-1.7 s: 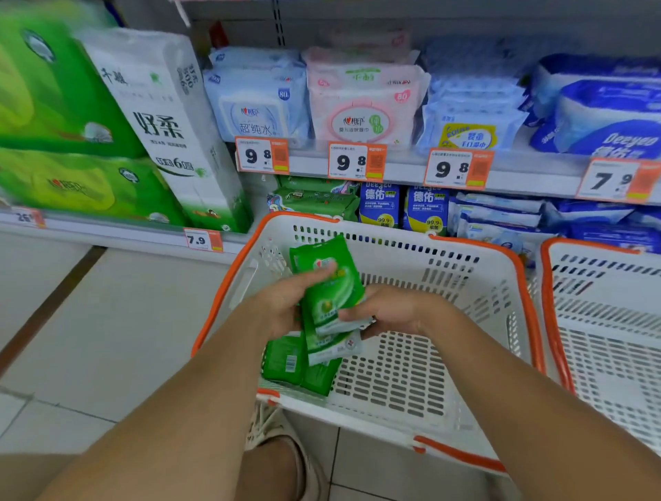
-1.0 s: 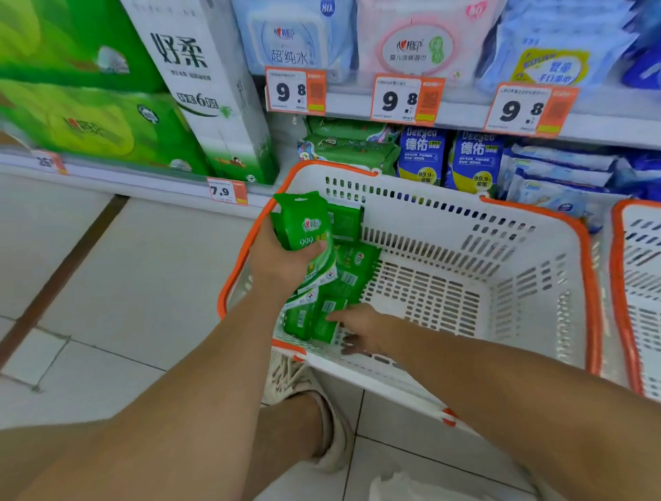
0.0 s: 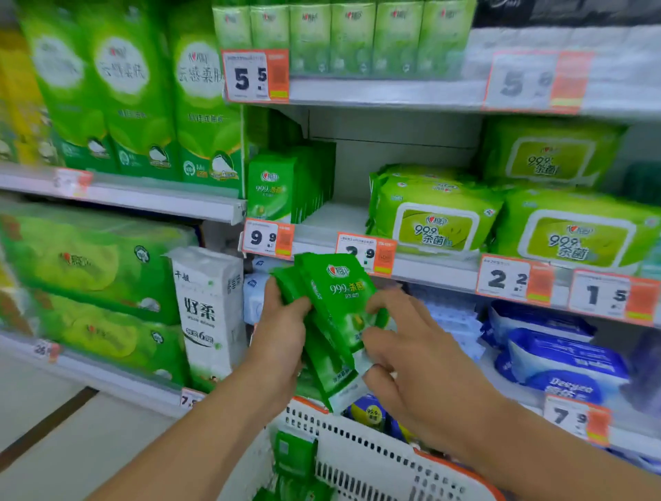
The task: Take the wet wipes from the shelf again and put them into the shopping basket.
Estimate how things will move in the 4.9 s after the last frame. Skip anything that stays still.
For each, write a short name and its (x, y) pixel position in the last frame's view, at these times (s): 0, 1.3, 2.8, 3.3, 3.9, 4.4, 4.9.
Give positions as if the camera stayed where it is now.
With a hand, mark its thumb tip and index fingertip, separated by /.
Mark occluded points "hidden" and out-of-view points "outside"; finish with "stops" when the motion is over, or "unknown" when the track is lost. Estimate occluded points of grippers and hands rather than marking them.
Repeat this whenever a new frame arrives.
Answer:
bunch of green wet wipe packs: (322, 349) (364, 296) hidden hidden (334, 167) stops
green wet wipe pack: (343, 305) (368, 298) hidden hidden (337, 169) stops
left hand: (314, 299)/(316, 273) (378, 311)/(360, 285) (325, 235)/(286, 193) (322, 233)/(289, 191) (317, 235)/(288, 196) stops
right hand: (366, 364)/(381, 366) (363, 270)/(376, 245) unknown

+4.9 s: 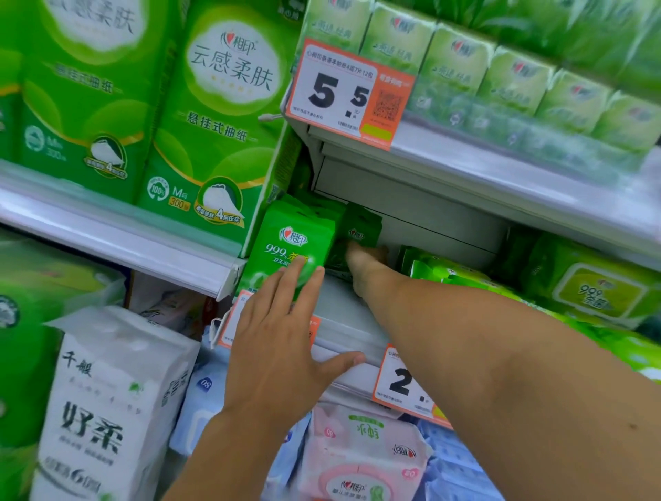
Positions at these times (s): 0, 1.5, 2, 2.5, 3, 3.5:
bunch of green wet wipe packs: (357, 238) hidden hidden hidden (438, 268) (438, 268)
green wet wipe pack: (357, 240) hidden hidden hidden (437, 271) (437, 271)
left hand: (367, 355)/(321, 268) outside outside outside outside outside
right hand: (340, 240)/(373, 248) outside outside outside (474, 479)/outside (528, 476)/(513, 494)

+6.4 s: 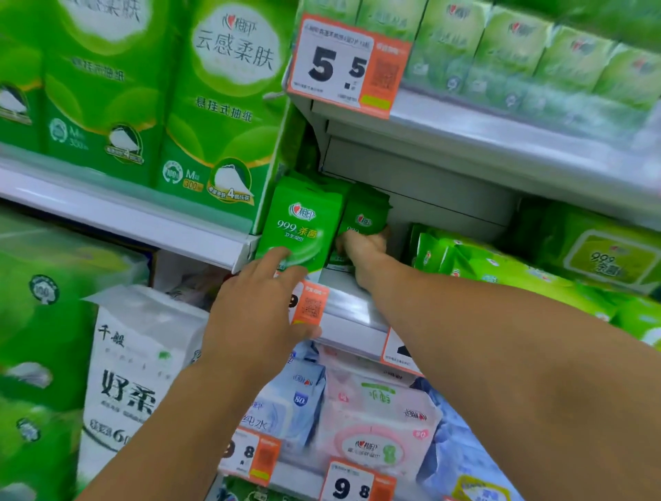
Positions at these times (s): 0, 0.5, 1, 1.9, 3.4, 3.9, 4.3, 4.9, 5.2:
green wet wipe pack: hidden hidden hidden outside (358, 231) (361, 228) (387, 226) hidden hidden
left hand: (328, 327)/(312, 263) (326, 328)/(311, 268) (327, 327)/(311, 267) outside (308, 301)/(303, 229) (334, 310)/(317, 229) (354, 293)/(350, 250) (572, 343)/(517, 275) (587, 349)/(540, 269)

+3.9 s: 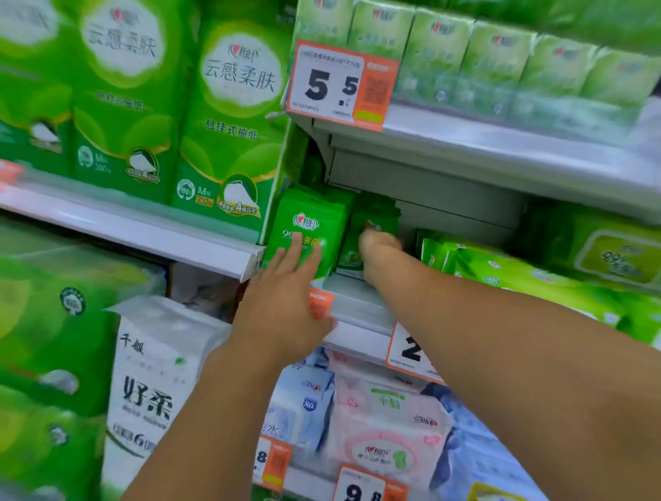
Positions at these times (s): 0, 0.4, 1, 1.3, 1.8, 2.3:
green wet wipe pack: (367, 236) (387, 232) hidden hidden hidden hidden
left hand: (338, 315)/(320, 238) (356, 298)/(351, 256) (579, 344)/(520, 277) (596, 350)/(545, 270) outside outside
right hand: (362, 221)/(383, 243) (366, 260)/(368, 246) (654, 320)/outside outside outside outside

